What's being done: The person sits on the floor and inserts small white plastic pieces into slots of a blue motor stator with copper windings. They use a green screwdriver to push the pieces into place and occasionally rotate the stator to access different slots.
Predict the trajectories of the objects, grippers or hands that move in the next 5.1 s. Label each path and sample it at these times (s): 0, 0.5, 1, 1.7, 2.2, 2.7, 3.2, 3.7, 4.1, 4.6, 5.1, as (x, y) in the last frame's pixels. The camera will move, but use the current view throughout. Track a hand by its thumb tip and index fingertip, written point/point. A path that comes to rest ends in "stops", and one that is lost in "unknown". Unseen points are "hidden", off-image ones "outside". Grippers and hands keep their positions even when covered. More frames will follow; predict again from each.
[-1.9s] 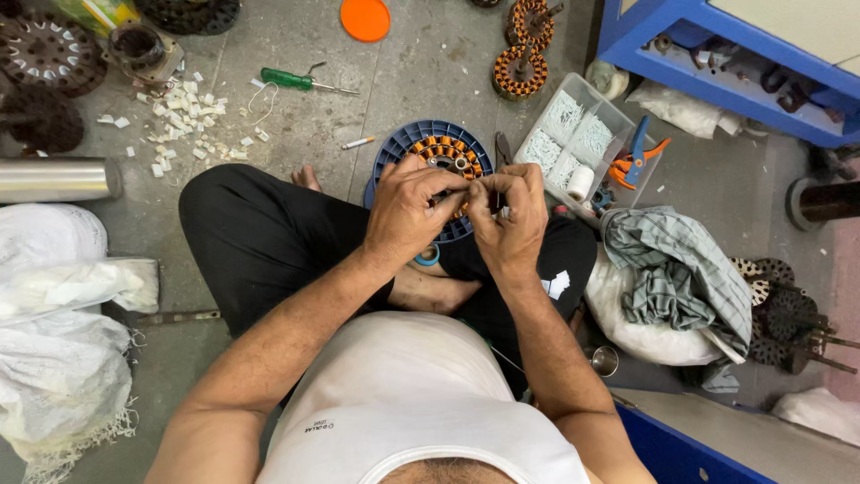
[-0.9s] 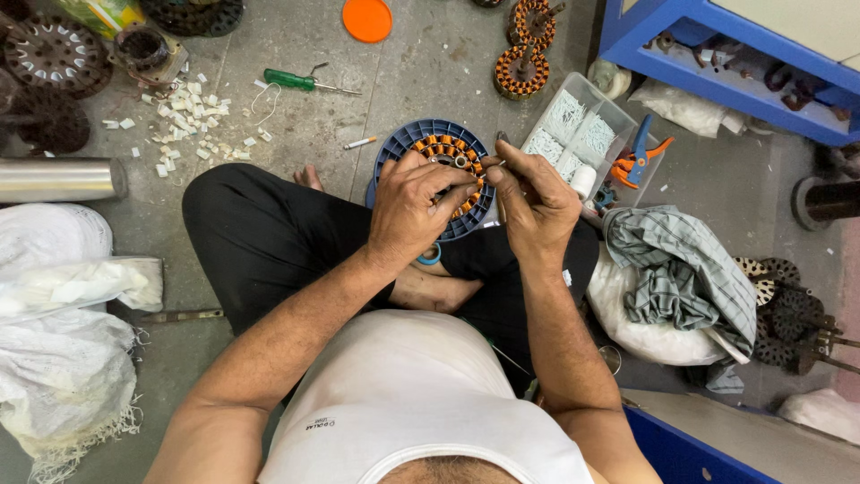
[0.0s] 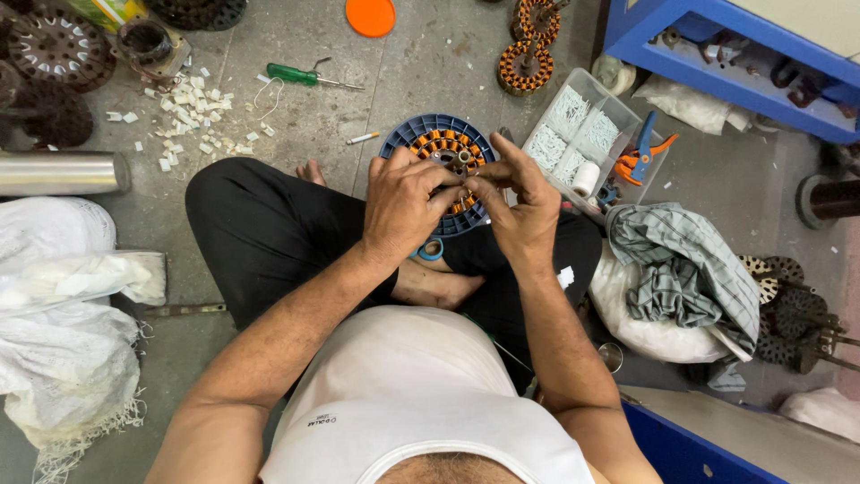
copper-wound stator: (445, 164) (445, 163) (445, 162) (445, 162) (444, 161) (445, 162) (446, 161) (447, 163) (448, 159) (463, 166) (462, 167)
small white insulating sleeve: (472, 172) hidden hidden hidden hidden hidden hidden (471, 192) stops
left hand: (465, 192)/(457, 183) (471, 187)/(465, 174) (470, 179)/(466, 173) (470, 180)/(466, 172) (467, 176)/(461, 175) (469, 176)/(464, 172) (472, 173)/(467, 169) (445, 165)/(443, 158) (468, 185)/(461, 171) (457, 182)/(468, 167) (455, 167)/(455, 166)
right hand: (471, 182)/(497, 135) (465, 184)/(523, 119) (459, 191)/(510, 114) (459, 193)/(501, 114) (459, 197)/(491, 117) (462, 195)/(491, 101) (462, 198)/(494, 105) (530, 219)/(575, 171) (548, 219)/(561, 193) (584, 109)/(588, 101) (591, 103)/(587, 93)

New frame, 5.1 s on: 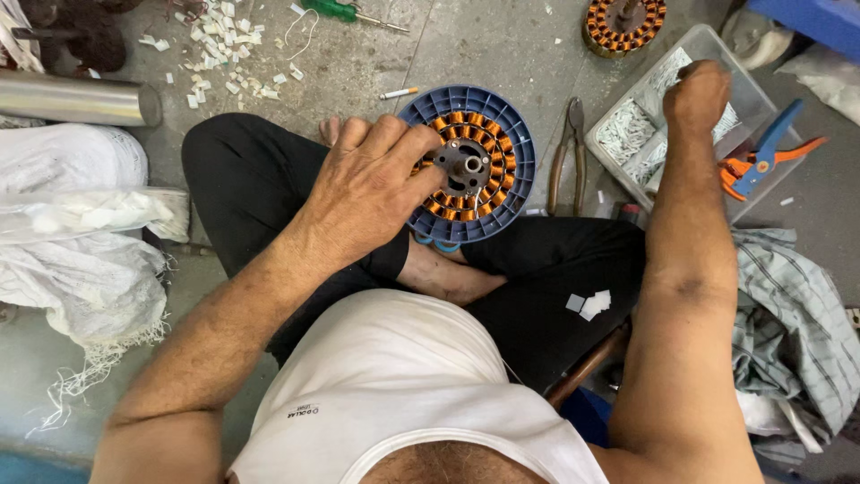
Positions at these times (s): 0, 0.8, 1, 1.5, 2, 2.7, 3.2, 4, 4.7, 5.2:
copper-wound stator: (465, 164) (463, 161) (463, 161) (463, 161) (454, 163) (443, 166) (443, 165) (443, 164) (448, 159) (451, 157)
small white insulating sleeve: hidden (638, 168) (529, 231) (464, 245) hidden hidden (483, 234) (484, 232) (487, 220) (461, 219)
left hand: (429, 180)/(432, 177) (455, 203)/(436, 212) (458, 208)/(456, 203) (355, 230)/(352, 216) (417, 241)/(418, 221) (453, 246)/(451, 231) (457, 245)/(457, 233) (458, 245)/(457, 233) (454, 244)/(455, 225) (448, 234)/(449, 218)
right hand: (685, 81)/(683, 66) (652, 169)/(706, 118) (545, 222)/(596, 163) (468, 234)/(472, 216) (444, 220)/(456, 217) (507, 234)/(509, 228) (483, 237)/(519, 205) (482, 235)/(519, 207) (478, 228)/(519, 190) (458, 226)/(513, 178)

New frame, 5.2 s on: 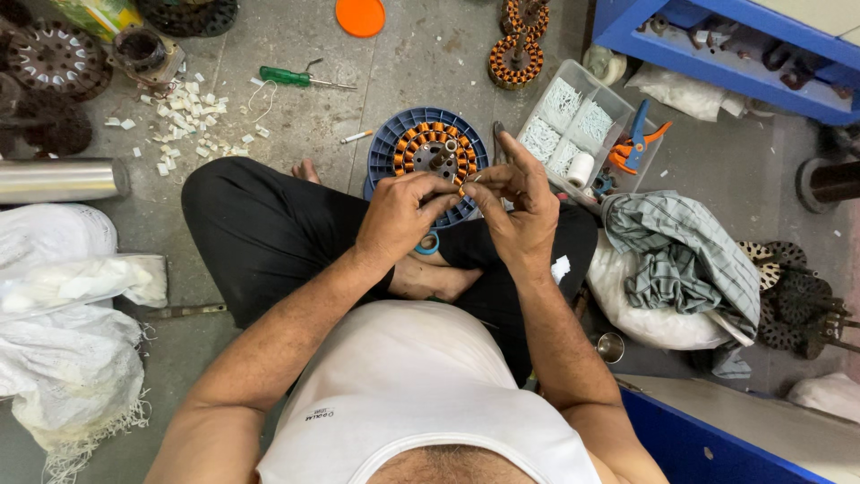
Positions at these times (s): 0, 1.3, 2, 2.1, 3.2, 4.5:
small white insulating sleeve: (470, 180) hidden (443, 191) stops
left hand: (457, 200)/(455, 189) (458, 177)/(458, 167) (436, 150)/(438, 145) (432, 145)/(434, 143) (434, 136)/(433, 135) (435, 121)/(434, 123)
right hand: (468, 188)/(505, 137) (446, 201)/(488, 131) (447, 199)/(469, 174) (447, 204)/(456, 190) (447, 195)/(450, 184) (472, 189)/(480, 185)

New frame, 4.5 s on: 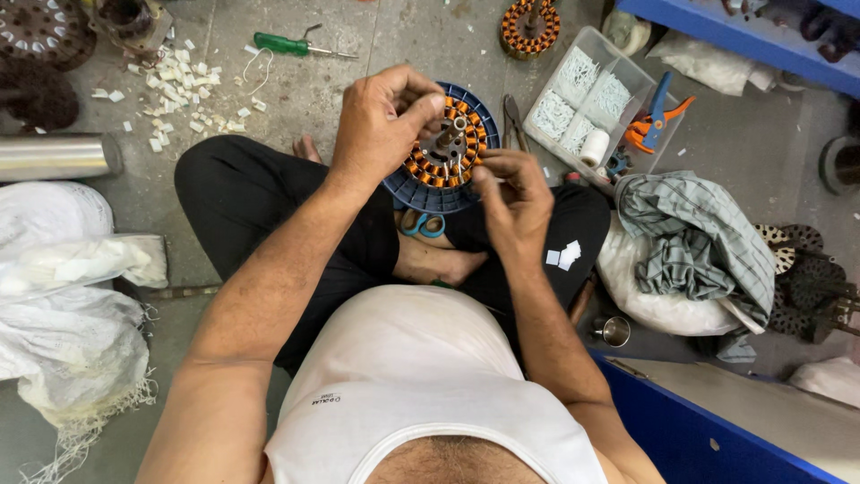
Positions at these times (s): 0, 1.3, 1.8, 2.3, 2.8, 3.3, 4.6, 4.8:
cigarette: hidden (372, 108) (368, 31) (549, 307) (550, 390) (529, 394) (478, 324) (385, 25)
left hand: (440, 97)/(439, 100) (364, 103)/(366, 96) (373, 37)/(366, 31) (462, 288)/(501, 254) (395, 368)/(366, 319) (438, 379)/(474, 393) (415, 181)/(400, 166) (391, 40)/(376, 21)
right hand: (478, 171)/(487, 166) (549, 223)/(559, 219) (565, 231)/(576, 228) (558, 242)/(568, 238) (469, 180)/(495, 141) (460, 172)/(472, 143) (487, 198)/(504, 167) (521, 208)/(537, 182)

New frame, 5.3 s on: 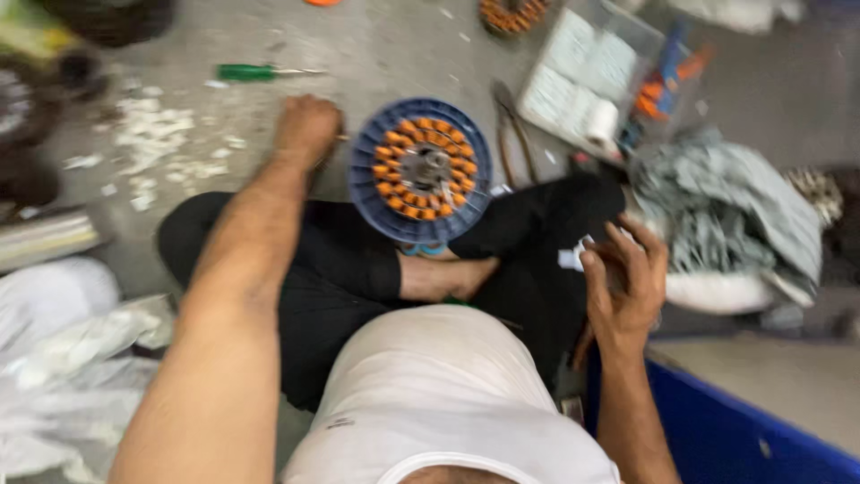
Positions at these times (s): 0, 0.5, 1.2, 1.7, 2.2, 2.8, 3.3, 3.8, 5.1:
left hand: (331, 129)/(331, 125) (324, 108)/(321, 92) (344, 213)/(336, 200) (424, 219)/(386, 173) (450, 171)/(436, 146) unknown
right hand: (588, 251)/(607, 229) (596, 261)/(608, 247) (590, 259)/(600, 244) (615, 234)/(627, 225) (589, 212)/(600, 199) (589, 182)/(597, 173) (587, 192)/(595, 184) (588, 191)/(594, 186) (595, 186)/(599, 185)

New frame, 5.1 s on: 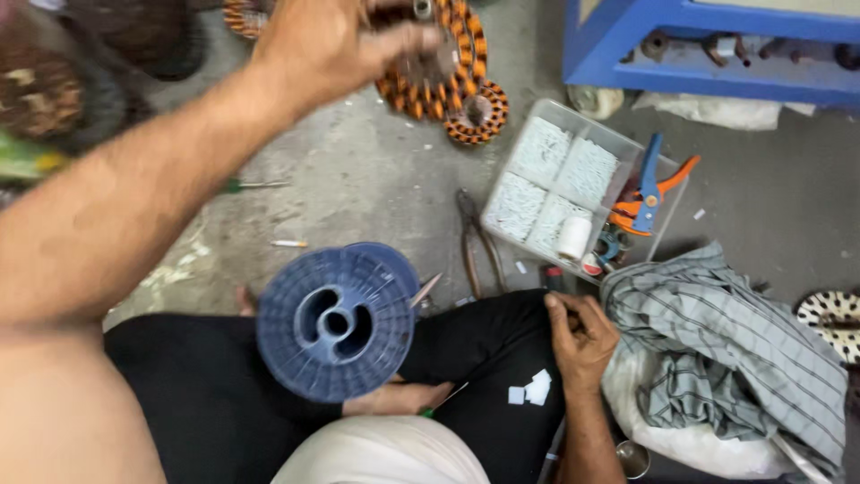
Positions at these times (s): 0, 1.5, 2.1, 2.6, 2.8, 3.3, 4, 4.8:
copper-wound stator: (430, 56) (305, 311) (315, 301) (307, 311) (308, 300) stops
cigarette: (289, 243) (289, 243) (289, 243) (289, 243) (286, 237) (277, 219) (278, 191) outside
left hand: (421, 63)/(409, 23) (276, 323)/(284, 288) (333, 340)/(321, 325) (308, 364)/(300, 358) (214, 399)/(196, 410) (266, 212)/(267, 195) (275, 201)/(274, 183) outside
right hand: (552, 297)/(558, 295) (302, 342)/(320, 324) (299, 340)/(308, 332) (487, 372)/(500, 369) (534, 369)/(545, 362) (542, 382)/(559, 376) (532, 380)/(553, 371) (547, 396)/(559, 387)

